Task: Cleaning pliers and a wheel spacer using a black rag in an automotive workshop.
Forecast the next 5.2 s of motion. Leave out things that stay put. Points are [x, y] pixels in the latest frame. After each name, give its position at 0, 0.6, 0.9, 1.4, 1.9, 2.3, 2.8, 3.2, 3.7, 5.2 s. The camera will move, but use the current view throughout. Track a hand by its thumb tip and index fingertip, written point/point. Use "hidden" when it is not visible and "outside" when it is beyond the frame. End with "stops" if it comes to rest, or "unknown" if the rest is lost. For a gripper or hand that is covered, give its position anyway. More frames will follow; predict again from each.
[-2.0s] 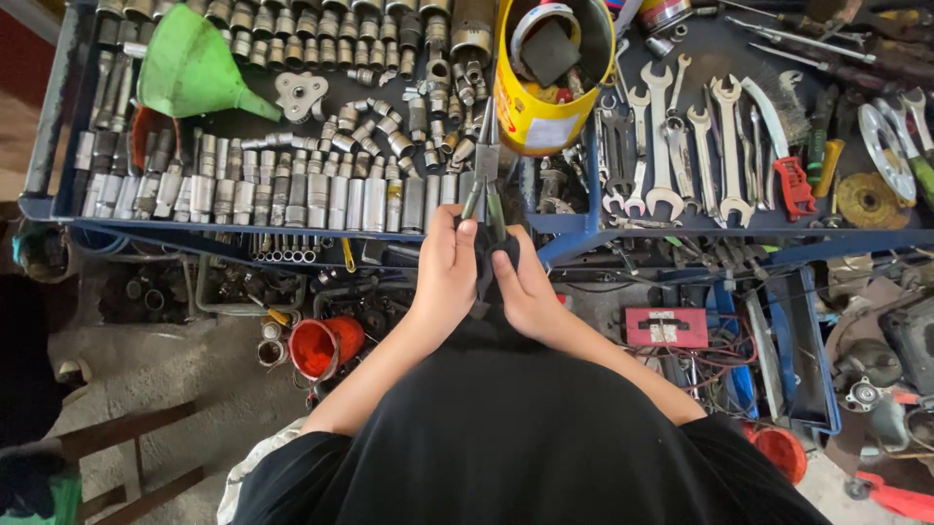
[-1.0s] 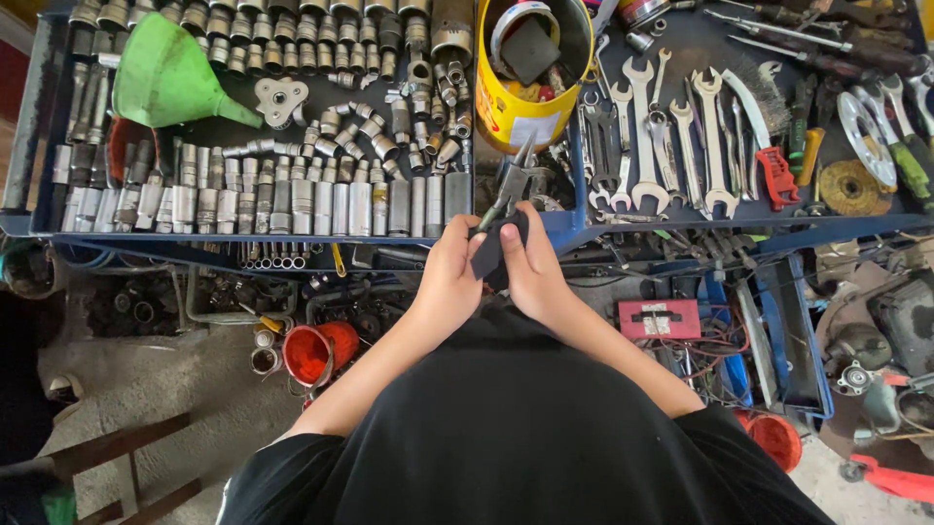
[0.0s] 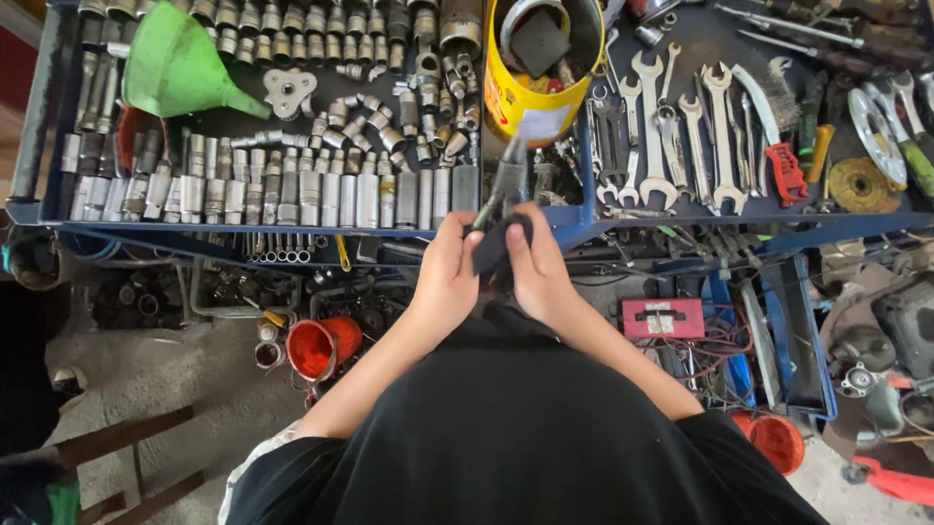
long-nose pliers with olive handles: [504, 190] [522, 198] [529, 199] [532, 179] [535, 172] [521, 174] [536, 155] [551, 158] [518, 145] [524, 174]
black rag: [499, 248] [508, 246] [510, 247] [520, 259] [538, 229] [546, 198] [631, 170] [736, 118] [618, 183] [536, 170]
left hand: [476, 231]/[479, 224] [481, 258]/[486, 229] [483, 257]/[490, 230] [501, 218]/[503, 215] [513, 178]/[500, 133] [520, 159]/[509, 134] [525, 153]/[518, 127] [531, 169]/[527, 140] [493, 150]/[484, 126] [537, 185]/[531, 151]
right hand: [515, 226]/[504, 219] [522, 217]/[515, 198] [535, 218]/[517, 205] [529, 244]/[518, 230] [555, 223]/[570, 196] [537, 219]/[551, 187] [704, 143]/[667, 135] [797, 104]/[773, 78] [648, 145]/[629, 156] [535, 189]/[524, 178]

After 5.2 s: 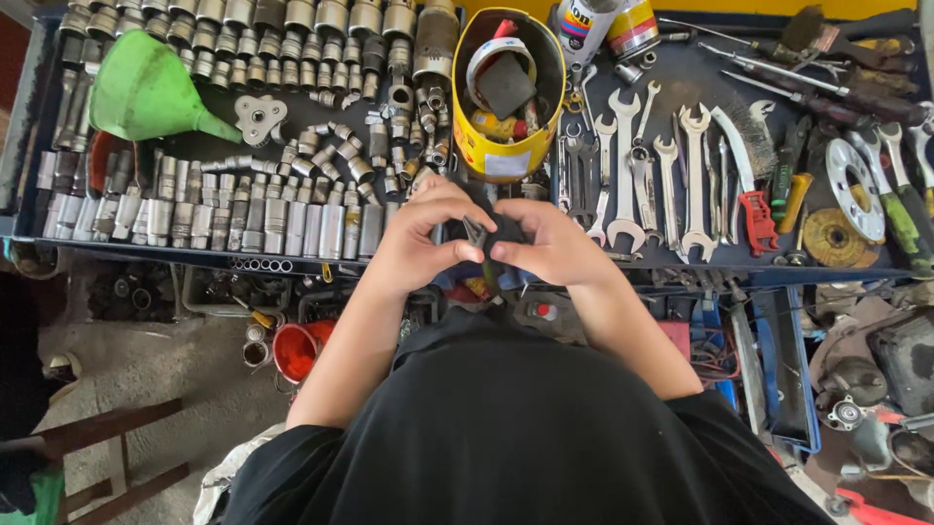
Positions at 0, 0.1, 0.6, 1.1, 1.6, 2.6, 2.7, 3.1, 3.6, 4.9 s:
long-nose pliers with olive handles: [482, 244] [485, 247] [503, 216] [517, 215] [515, 209] [485, 220] [486, 222] [488, 227] [507, 216] [521, 229]
black rag: [499, 233] [500, 232] [492, 210] [504, 225] [509, 225] [503, 232] [505, 231] [509, 230] [527, 215] [651, 161]
left hand: [487, 267]/[485, 228] [483, 271]/[488, 231] [477, 218]/[478, 186] [476, 257]/[490, 213] [505, 226]/[498, 205] [485, 223]/[479, 205] [488, 223]/[481, 212] [479, 220]/[482, 209] [504, 262]/[500, 272] [502, 274]/[506, 281]
right hand: [495, 254]/[488, 239] [493, 263]/[473, 225] [510, 215]/[508, 194] [522, 213]/[523, 190] [517, 209]/[526, 192] [492, 240]/[506, 217] [493, 246]/[500, 205] [500, 241]/[505, 217] [510, 222]/[510, 194] [650, 147]/[659, 119]

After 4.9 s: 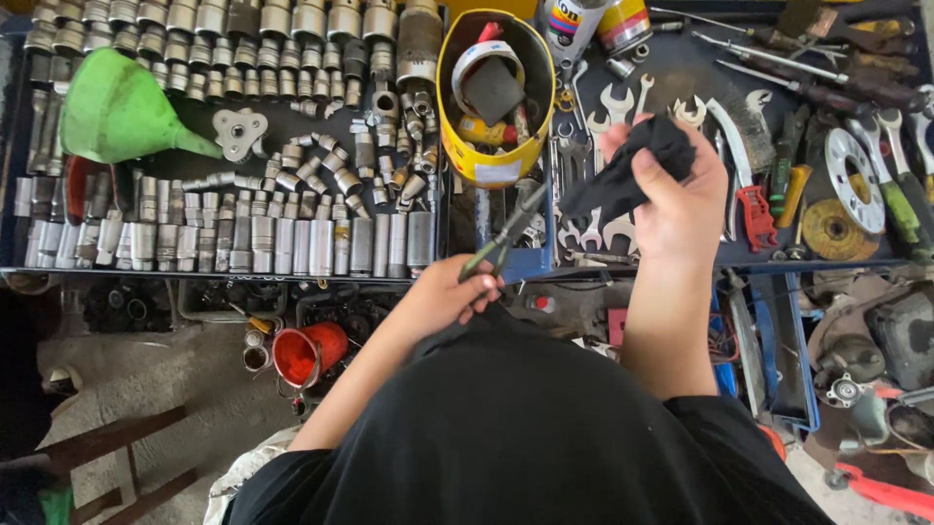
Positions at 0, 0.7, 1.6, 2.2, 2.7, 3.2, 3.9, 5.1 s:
long-nose pliers with olive handles: [511, 232] [526, 208] [563, 119] [480, 122] [498, 137] stops
black rag: [639, 166] [540, 251] [614, 126] [481, 65] [587, 32] [520, 209] [519, 256] [463, 215]
left hand: [492, 280]/[497, 287] [505, 256]/[516, 256] [480, 220]/[497, 212] [480, 210]/[495, 203] [475, 207]/[489, 200] [493, 211]/[503, 207] [486, 235]/[486, 241] [406, 189]/[468, 181]
right hand: [638, 152]/[647, 123] [514, 249]/[518, 238] [592, 132]/[595, 105] [501, 117]/[511, 100] [554, 47]/[554, 12] [502, 213]/[508, 194] [516, 270]/[515, 251] [459, 226]/[461, 211]

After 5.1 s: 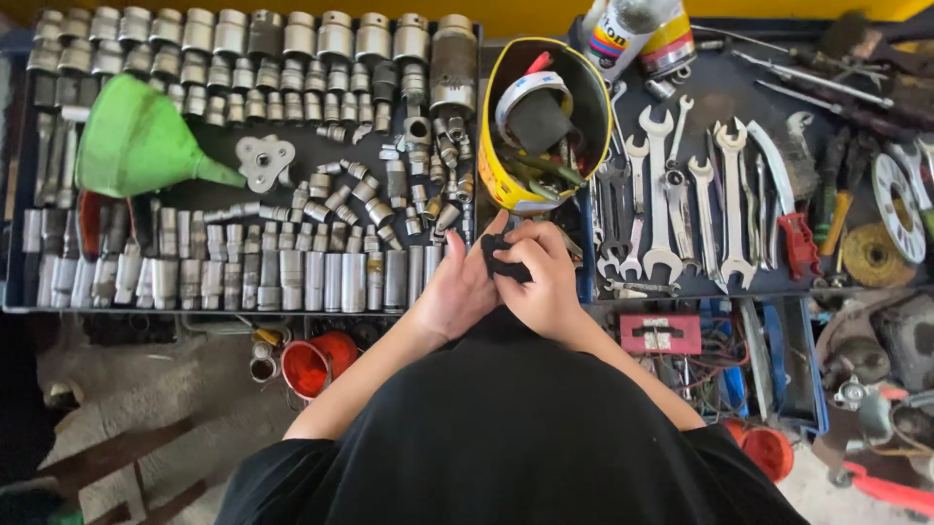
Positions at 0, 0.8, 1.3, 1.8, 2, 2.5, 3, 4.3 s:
black rag: [505, 257] [568, 273] [707, 296] [728, 312] [805, 317] [904, 310] [855, 249] [781, 367]
cutting pliers with green and black handles: [829, 181] [829, 181] [829, 181] [829, 181] [829, 181] [829, 181] [829, 181] [750, 246]
left hand: [448, 232]/[506, 217] [534, 223]/[587, 234] [651, 268]/[667, 315] [696, 318]/[696, 307] [713, 306]/[712, 300] [696, 277]/[700, 287] [710, 278]/[713, 289] [788, 300]/[791, 204]
right hand: [501, 268]/[505, 257] [556, 281]/[572, 272] [691, 294]/[721, 290] [756, 321]/[780, 314] [836, 328]/[863, 313] [898, 283]/[900, 292] [837, 232]/[867, 238] [856, 350]/[798, 331]

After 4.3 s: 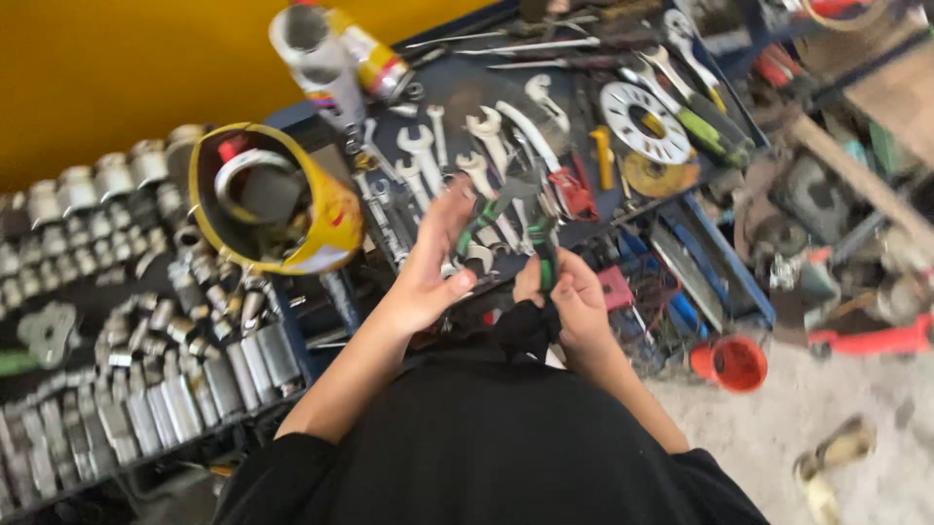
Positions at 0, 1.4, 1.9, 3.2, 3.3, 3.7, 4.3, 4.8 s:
black rag: [528, 327] [355, 361] [369, 357] [359, 357] [370, 339] [352, 353] [378, 407] [349, 363]
cutting pliers with green and black handles: [515, 216] [345, 295] [365, 284] [332, 281] [350, 275] [365, 283] [346, 302] [387, 321]
left hand: [470, 276]/[459, 187] [302, 366]/[283, 346] [307, 356]/[321, 342] [278, 346]/[316, 336] [292, 343]/[322, 330] [314, 344]/[322, 342] [291, 354]/[329, 356] [352, 354]/[360, 405]
right hand: [566, 283]/[536, 285] [348, 355]/[334, 341] [381, 328]/[352, 335] [362, 351]/[349, 320] [383, 321]/[367, 318] [351, 340]/[337, 334] [378, 400]/[364, 379] [352, 380]/[327, 355]

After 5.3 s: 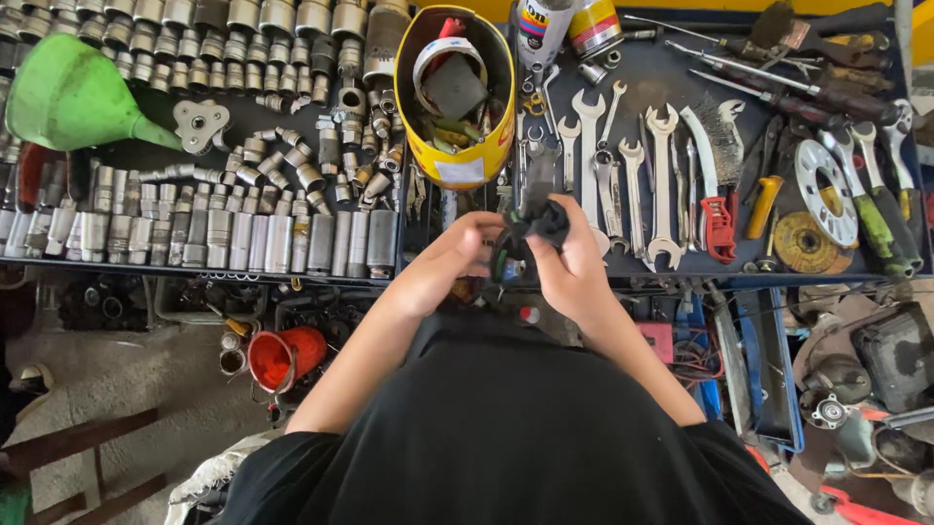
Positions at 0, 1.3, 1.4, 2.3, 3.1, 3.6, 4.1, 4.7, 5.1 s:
black rag: [540, 230] [547, 269] [550, 269] [525, 302] [455, 299] [434, 373] [443, 408] [432, 335] [443, 338]
cutting pliers with green and black handles: [525, 216] [520, 225] [521, 225] [485, 245] [437, 267] [405, 325] [394, 348] [422, 338] [433, 342]
left hand: [469, 228]/[504, 222] [495, 227]/[505, 231] [495, 229]/[507, 233] [457, 254]/[473, 255] [404, 293]/[408, 287] [377, 335]/[398, 335] [363, 353]/[386, 354] [391, 350]/[396, 341] [403, 351]/[411, 347]
right hand: [528, 234]/[534, 211] [569, 267]/[532, 283] [569, 275]/[535, 288] [537, 307]/[512, 317] [466, 293]/[445, 280] [442, 372]/[423, 371] [451, 423]/[433, 413] [431, 339]/[430, 310] [440, 324]/[441, 316]

